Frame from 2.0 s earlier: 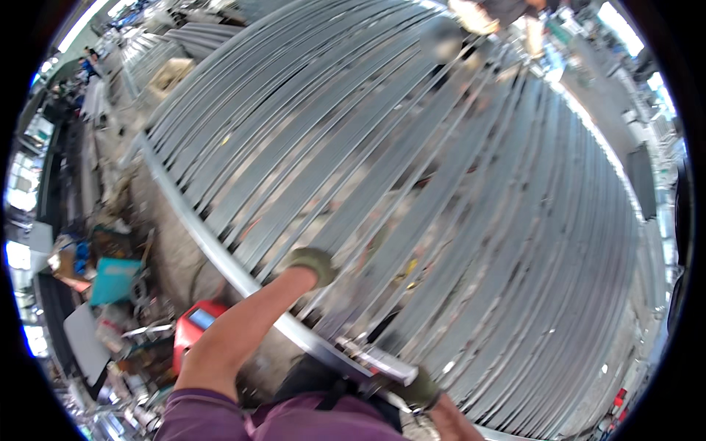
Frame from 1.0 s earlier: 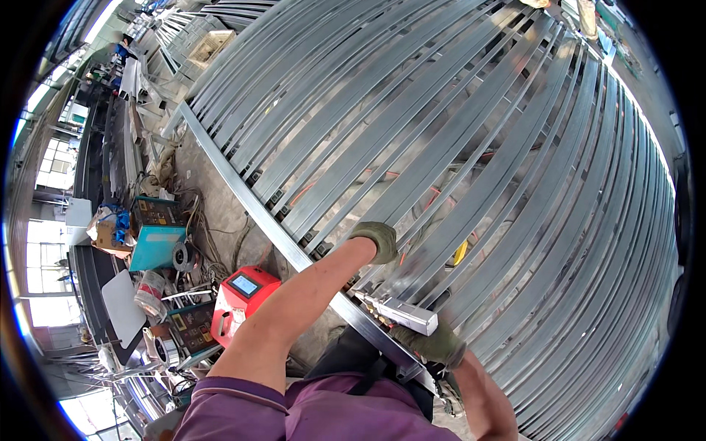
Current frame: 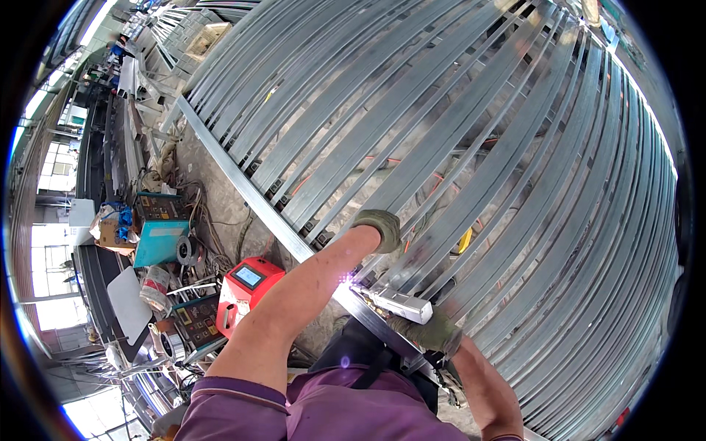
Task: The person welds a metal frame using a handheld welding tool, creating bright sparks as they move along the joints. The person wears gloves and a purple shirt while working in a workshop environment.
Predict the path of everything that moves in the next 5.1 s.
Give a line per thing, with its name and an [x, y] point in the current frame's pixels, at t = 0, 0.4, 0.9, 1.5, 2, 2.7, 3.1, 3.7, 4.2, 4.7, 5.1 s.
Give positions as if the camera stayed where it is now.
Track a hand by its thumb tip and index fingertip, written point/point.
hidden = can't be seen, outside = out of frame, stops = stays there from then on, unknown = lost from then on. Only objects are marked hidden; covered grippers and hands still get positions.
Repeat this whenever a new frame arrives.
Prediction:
silver handheld laser welding gun: [398, 304] [399, 306] [402, 306] [405, 308] [424, 316] [409, 286] [380, 276] [382, 273] [380, 273] [375, 276] [375, 277]
left hand: [397, 242]/[385, 234] [393, 241]/[386, 234] [397, 242]/[385, 234] [397, 243]/[385, 236] [396, 234]/[384, 231] [378, 231]/[363, 215] stops
right hand: [394, 318]/[385, 307] [405, 304]/[389, 301] [412, 301]/[393, 301] [413, 307]/[396, 305] [413, 339]/[415, 321] [397, 306]/[398, 289] [371, 299]/[372, 284] [372, 296]/[370, 279] [370, 297]/[369, 281] [366, 300]/[368, 286] [365, 301]/[368, 290]

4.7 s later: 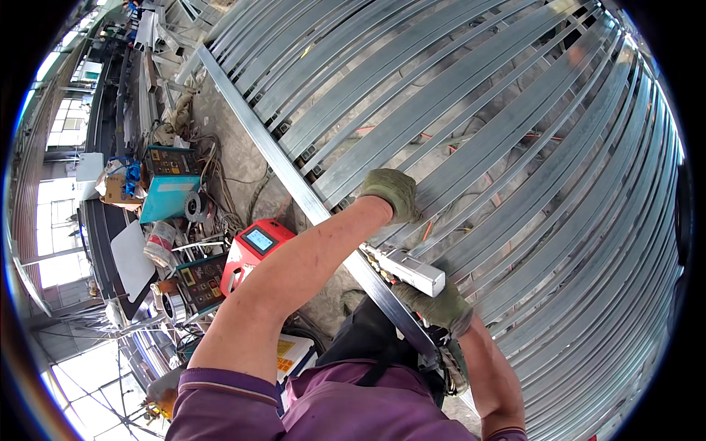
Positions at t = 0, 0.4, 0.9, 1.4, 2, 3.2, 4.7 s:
silver handheld laser welding gun: [408, 269] [408, 270] [409, 272] [411, 273] [413, 276] [417, 280] [422, 285]
right hand: [396, 295]/[398, 278] [395, 296]/[397, 282] [397, 297]/[400, 281] [397, 298]/[400, 283] [400, 299]/[403, 285] [405, 304]/[404, 289] [409, 310]/[410, 292]

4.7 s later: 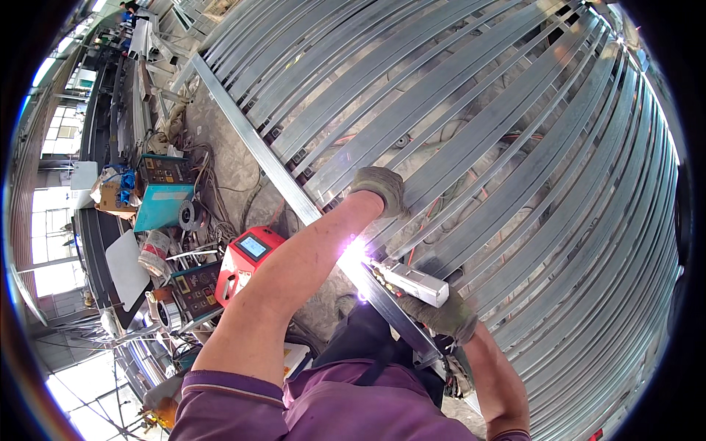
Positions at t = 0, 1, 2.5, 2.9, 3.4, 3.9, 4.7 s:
silver handheld laser welding gun: [414, 281] [417, 286] [413, 293] [411, 290] [428, 298] [460, 322] [402, 286]
left hand: [403, 215]/[391, 196] [404, 215]/[390, 195] [404, 215]/[387, 191] [404, 218]/[386, 192] [399, 215]/[380, 186] [403, 218]/[378, 191] [386, 192]/[373, 186]
right hand: [402, 306]/[402, 289] [404, 310]/[404, 293] [401, 315]/[401, 297] [402, 311]/[400, 296] [416, 318]/[418, 297] [439, 332]/[444, 326] [381, 306]/[396, 289]

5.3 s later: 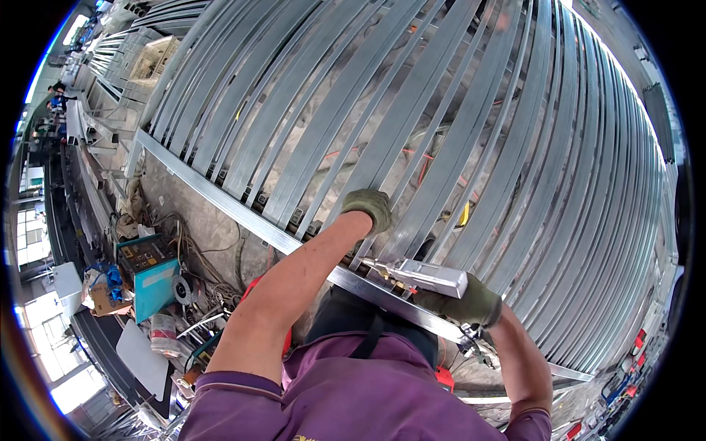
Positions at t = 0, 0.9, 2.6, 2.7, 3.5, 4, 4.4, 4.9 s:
silver handheld laser welding gun: [426, 277] [408, 275] [412, 280] [412, 280] [446, 297] [424, 303] [396, 262] [377, 259]
left hand: [386, 213]/[375, 213] [387, 217]/[377, 216] [386, 218]/[375, 215] [386, 218]/[375, 215] [385, 203]/[371, 200] [364, 199]/[350, 190] stops
right hand: [419, 302]/[415, 283] [405, 299]/[396, 282] [409, 301]/[404, 284] [409, 302]/[403, 284] [435, 317]/[436, 303] [416, 332]/[415, 313] [390, 286]/[389, 271] [374, 282]/[371, 264]

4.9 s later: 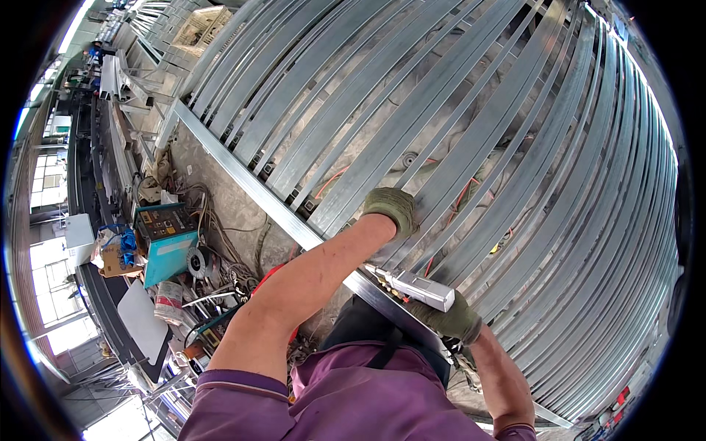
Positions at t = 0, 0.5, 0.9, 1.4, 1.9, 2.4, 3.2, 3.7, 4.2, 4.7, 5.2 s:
right hand: [411, 311]/[410, 293] [407, 315]/[407, 295] [406, 316]/[404, 296] [408, 314]/[404, 296] [409, 316]/[407, 297] [410, 318]/[408, 298] [428, 288]/[412, 288] [415, 316]/[412, 297] [417, 316]/[411, 297] stops

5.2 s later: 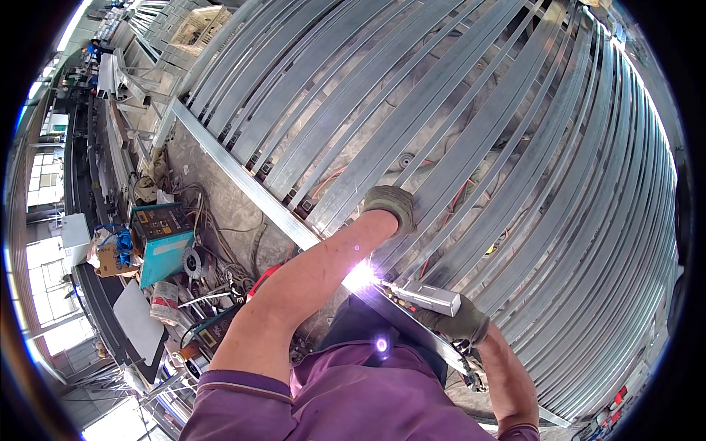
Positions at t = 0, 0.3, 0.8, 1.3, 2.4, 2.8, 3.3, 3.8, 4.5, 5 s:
silver handheld laser welding gun: [426, 295] [426, 297] [427, 298] [429, 300] [432, 302] [433, 304] [438, 313] [469, 339] [414, 297] [399, 302]
left hand: [414, 227]/[398, 211] [413, 227]/[398, 211] [413, 226]/[399, 211] [413, 227]/[397, 211] [413, 227]/[399, 210] [412, 225]/[399, 209] [413, 227]/[398, 210] [409, 220]/[394, 202] [382, 210]/[376, 205] [387, 208]/[375, 200]
right hand: [417, 320]/[414, 300] [418, 321]/[415, 302] [419, 321]/[415, 301] [420, 323]/[417, 302] [423, 325]/[420, 305] [426, 326]/[423, 306] [429, 335]/[430, 318] [447, 354]/[450, 351] [404, 322]/[409, 302] [391, 324]/[394, 309]

